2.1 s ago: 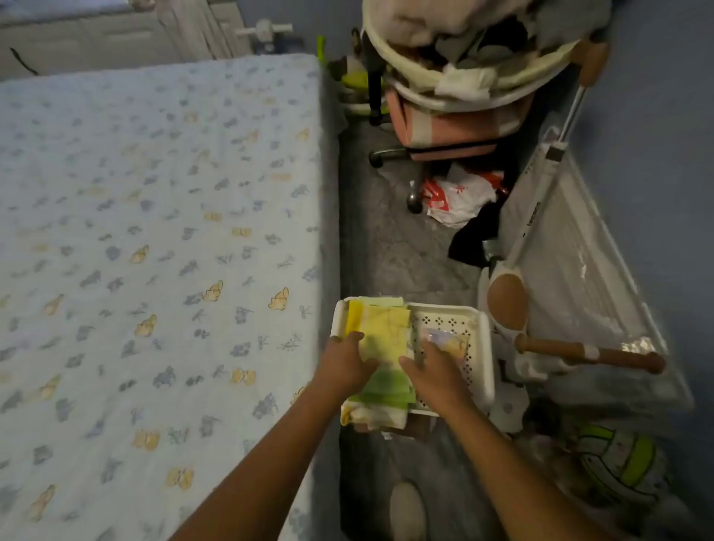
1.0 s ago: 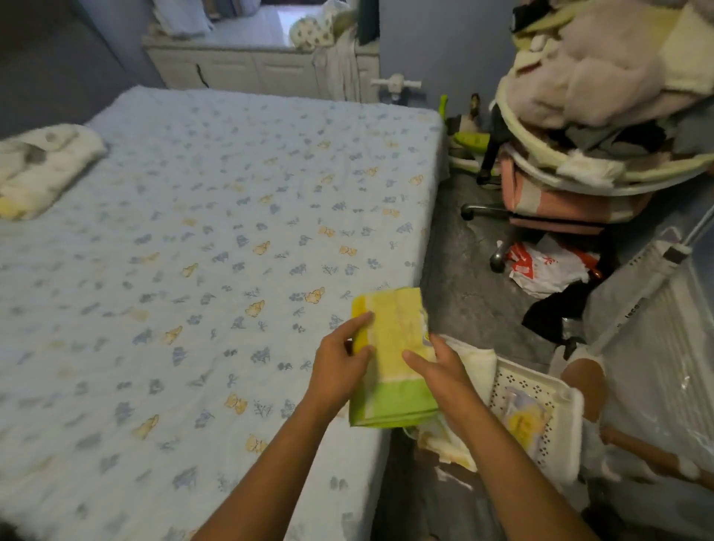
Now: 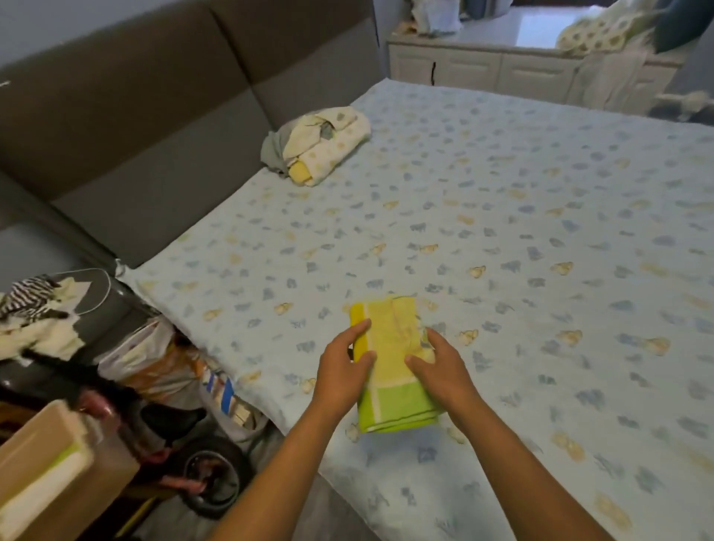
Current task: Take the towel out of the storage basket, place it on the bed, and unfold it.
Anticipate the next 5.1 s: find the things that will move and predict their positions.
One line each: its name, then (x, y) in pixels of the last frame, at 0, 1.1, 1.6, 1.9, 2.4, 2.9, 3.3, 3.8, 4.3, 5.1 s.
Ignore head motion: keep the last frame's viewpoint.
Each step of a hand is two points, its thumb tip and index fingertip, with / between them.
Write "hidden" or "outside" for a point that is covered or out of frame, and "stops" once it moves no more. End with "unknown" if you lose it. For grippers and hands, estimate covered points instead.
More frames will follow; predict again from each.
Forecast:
green and yellow cartoon towel: (392, 363) (393, 277) (396, 280) (395, 275) (378, 302) (378, 303) (377, 294) (388, 288) (395, 288) (397, 279)
left hand: (371, 351)/(368, 320) (380, 281)/(377, 272) (391, 274)/(401, 262) (372, 285)/(377, 282) (349, 330)/(354, 323) (353, 310)/(349, 306) (360, 281)/(352, 285) (400, 236)/(394, 241) (401, 240)/(407, 236) (386, 261)/(391, 246)
right hand: (405, 353)/(414, 326) (408, 270)/(403, 262) (409, 273)/(411, 271) (398, 295)/(398, 295) (365, 343)/(373, 339) (384, 324)/(387, 330) (403, 294)/(400, 300) (432, 252)/(430, 257) (436, 259)/(442, 245) (415, 277)/(420, 267)

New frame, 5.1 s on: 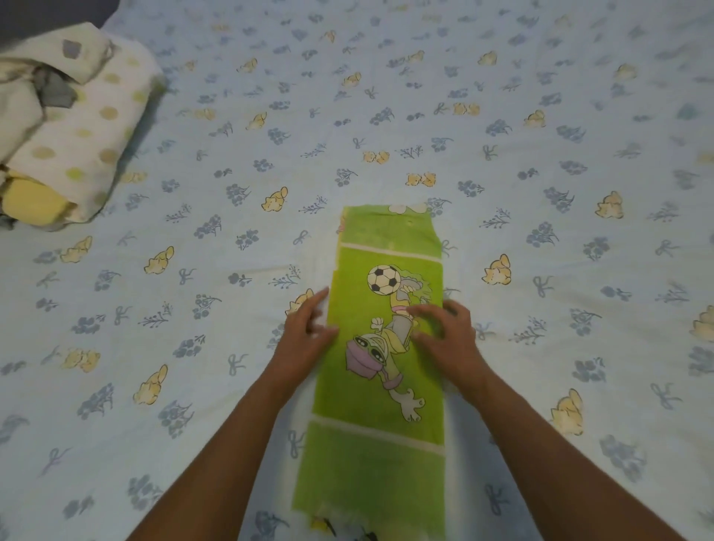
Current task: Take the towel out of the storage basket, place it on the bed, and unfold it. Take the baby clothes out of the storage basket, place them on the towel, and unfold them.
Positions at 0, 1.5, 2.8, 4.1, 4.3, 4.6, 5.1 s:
green and yellow cartoon towel: (379, 357) outside hidden hidden hidden hidden hidden
left hand: (337, 330)/(330, 291) outside unknown
right hand: (412, 337)/(407, 310) outside unknown

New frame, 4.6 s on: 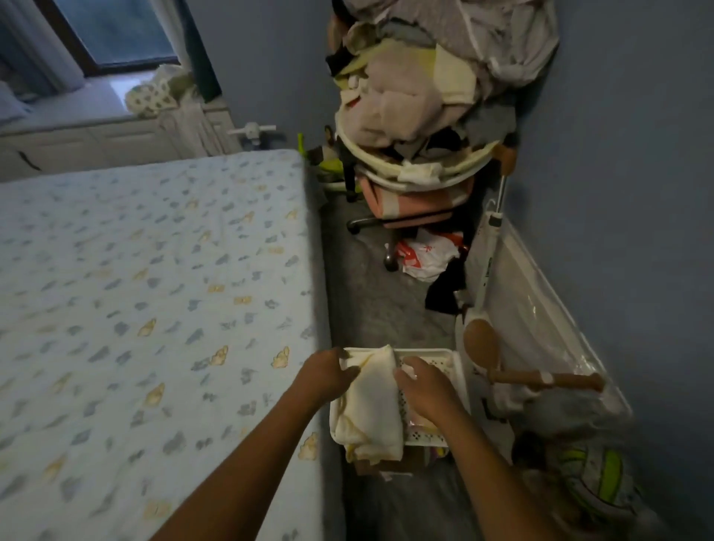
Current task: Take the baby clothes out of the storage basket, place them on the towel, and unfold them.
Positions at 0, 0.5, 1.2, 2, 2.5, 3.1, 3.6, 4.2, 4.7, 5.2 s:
cream baby onesie with yellow trim: (371, 406) (371, 393) (299, 357) outside outside outside outside outside outside outside
left hand: (361, 366)/(346, 354) (381, 401)/(365, 374) (295, 348)/(256, 327) outside outside outside outside outside outside outside
right hand: (395, 365)/(403, 357) (378, 402)/(385, 373) (323, 352)/(299, 309) outside outside outside outside outside (21, 401)/(16, 407) outside

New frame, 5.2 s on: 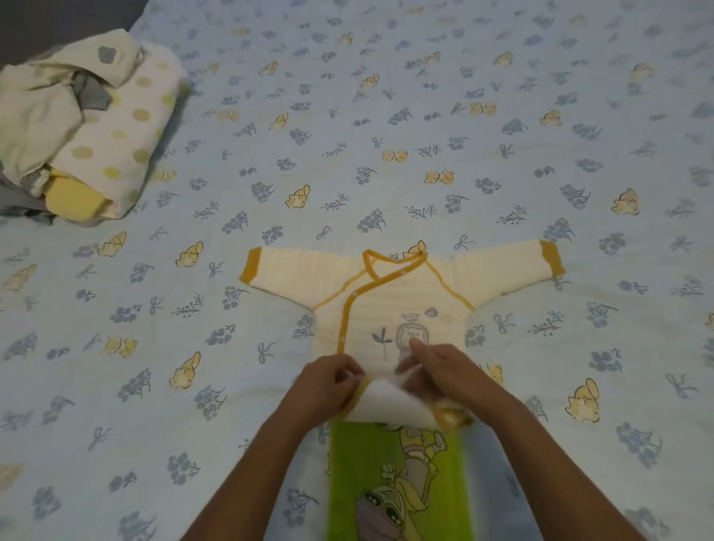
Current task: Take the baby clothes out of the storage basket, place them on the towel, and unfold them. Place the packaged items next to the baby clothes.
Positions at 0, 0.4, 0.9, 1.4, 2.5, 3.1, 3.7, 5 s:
cream baby onesie with yellow trim: (393, 335) (390, 352) (403, 357) (400, 357) (388, 357) (555, 257) stops
left hand: (364, 379)/(365, 381) (367, 379)/(362, 366) (392, 395)/(392, 381) (353, 366)/(357, 370) (257, 371)/(229, 347) outside unknown
right hand: (410, 341)/(399, 374) (373, 400)/(384, 364) (509, 364)/(507, 372) (527, 366)/(556, 341) (443, 371)/(454, 335) unknown

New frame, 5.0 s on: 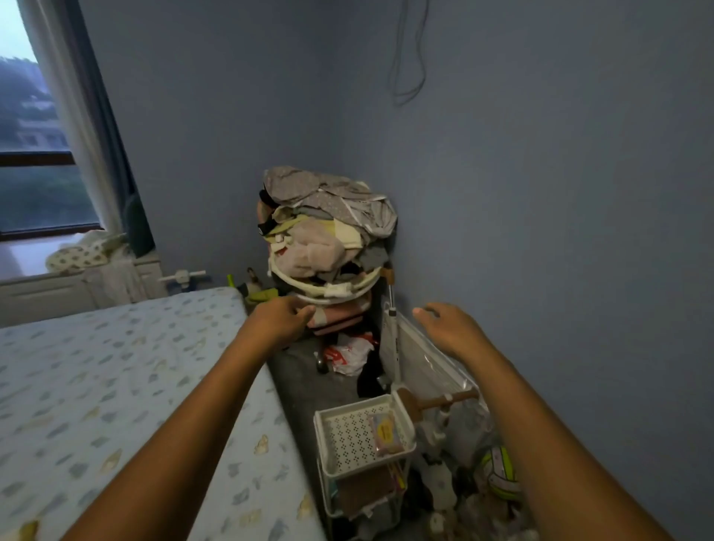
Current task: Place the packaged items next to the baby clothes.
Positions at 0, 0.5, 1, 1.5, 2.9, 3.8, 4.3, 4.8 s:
small clear packet with yellow label: (386, 432) (386, 432) (384, 426) (374, 425) outside outside outside outside
left hand: (315, 305)/(308, 309) (351, 365)/(345, 373) (377, 427)/(370, 415) (370, 423)/(368, 409) outside outside outside outside
right hand: (416, 308)/(421, 311) (393, 366)/(393, 372) (377, 425)/(389, 416) (371, 423)/(367, 411) outside outside outside outside

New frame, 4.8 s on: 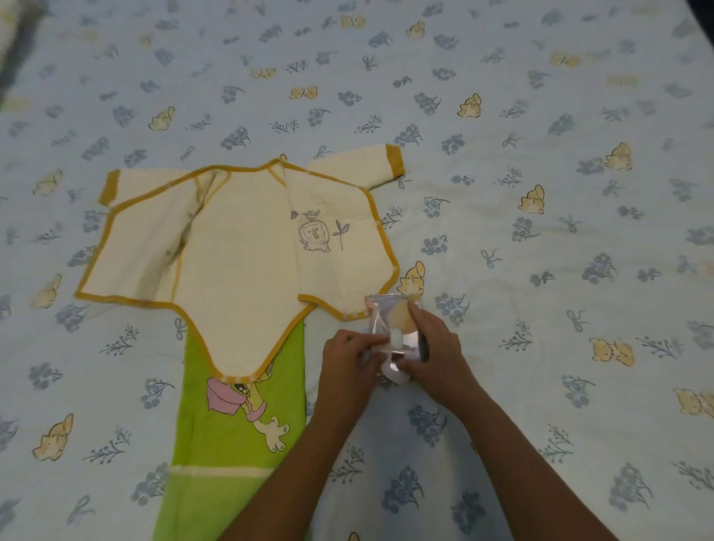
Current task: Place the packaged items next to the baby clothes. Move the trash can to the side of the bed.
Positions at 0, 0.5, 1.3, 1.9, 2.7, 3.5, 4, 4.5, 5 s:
small clear packet with yellow label: (396, 336) (394, 335) (426, 492) hidden hidden hidden hidden hidden hidden
left hand: (383, 351)/(386, 336) (377, 358)/(381, 334) outside unknown
right hand: (395, 356)/(414, 303) (405, 359)/(411, 316) (196, 263)/(253, 198) unknown

